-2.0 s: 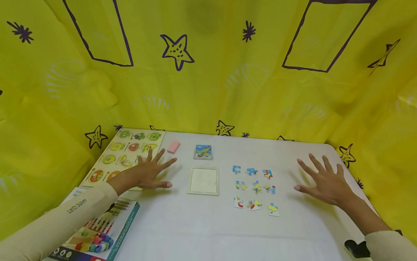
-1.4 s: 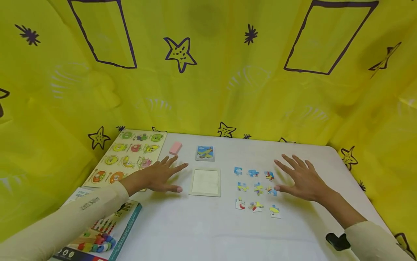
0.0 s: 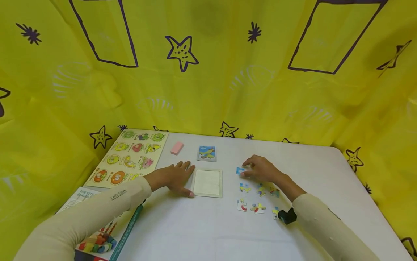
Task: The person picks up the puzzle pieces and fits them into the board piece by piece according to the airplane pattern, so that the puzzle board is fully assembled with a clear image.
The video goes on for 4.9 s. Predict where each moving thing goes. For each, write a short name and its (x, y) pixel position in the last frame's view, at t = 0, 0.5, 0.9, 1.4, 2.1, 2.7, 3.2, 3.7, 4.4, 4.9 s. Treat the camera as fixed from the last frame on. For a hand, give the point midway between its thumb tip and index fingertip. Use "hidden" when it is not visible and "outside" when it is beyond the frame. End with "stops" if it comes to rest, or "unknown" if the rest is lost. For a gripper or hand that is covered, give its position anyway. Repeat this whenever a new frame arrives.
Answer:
blue sky corner puzzle piece: (240, 172) (241, 170) (240, 170) (235, 171) (227, 172) (214, 175) (204, 175) stops
right hand: (245, 171) (243, 172) (243, 171) (239, 170) (230, 171) (219, 173) (208, 175) (205, 174) stops

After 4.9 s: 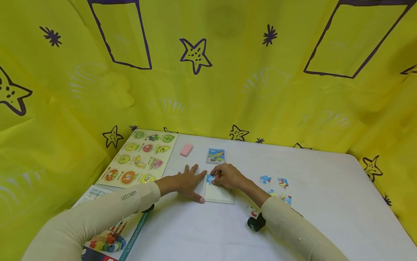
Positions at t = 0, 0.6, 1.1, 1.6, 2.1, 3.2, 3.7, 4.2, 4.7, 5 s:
blue sky edge puzzle piece: (265, 179) (265, 179) (265, 179) (266, 179) (266, 179) (266, 180) (264, 178) (259, 179) (253, 179) (248, 179)
right hand: (214, 180) (216, 178) (236, 173) (263, 176) (269, 180) (271, 182) (268, 180) (262, 178) (255, 179) (250, 180)

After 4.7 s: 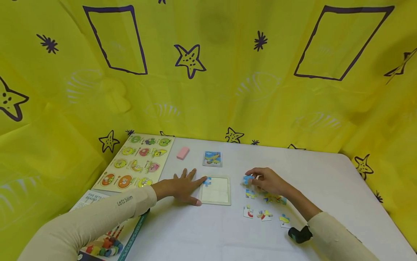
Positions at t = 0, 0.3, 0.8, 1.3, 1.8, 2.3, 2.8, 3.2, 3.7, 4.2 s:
blue sky edge puzzle piece: (248, 180) (243, 180) (238, 180) (232, 180) (226, 180) (221, 180) (216, 179) stops
right hand: (250, 180) (246, 181) (241, 183) (236, 180) (230, 181) (225, 182) (221, 181) stops

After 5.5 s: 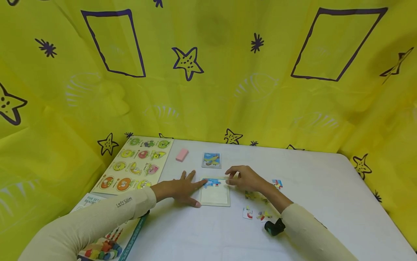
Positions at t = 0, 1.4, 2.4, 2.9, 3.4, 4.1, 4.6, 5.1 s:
blue, red and yellow corner puzzle piece: (277, 184) (278, 183) (276, 181) (271, 180) (256, 180) (242, 181) (234, 181) (226, 182)
right hand: (229, 179) (280, 184) (278, 181) (273, 180) (259, 180) (247, 182) (238, 181) (230, 182)

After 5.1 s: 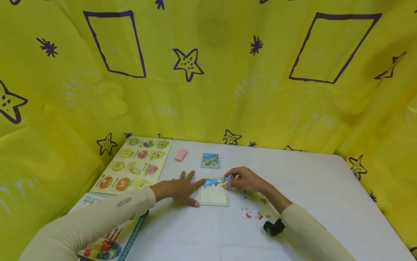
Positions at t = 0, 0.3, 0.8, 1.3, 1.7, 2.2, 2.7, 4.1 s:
right hand: (229, 182) (226, 183) (225, 184) (224, 183) (223, 184) (223, 184) (225, 185) (252, 196)

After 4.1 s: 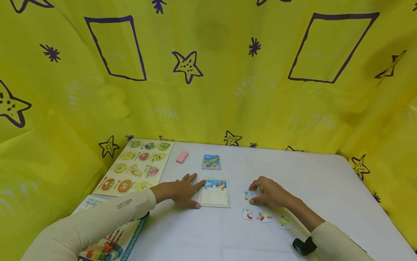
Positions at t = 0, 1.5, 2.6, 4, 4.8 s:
blue and yellow edge puzzle piece: (250, 196) (249, 196) (230, 194) (211, 191) (207, 191)
right hand: (253, 197) (255, 199) (234, 195) (214, 193) (210, 193)

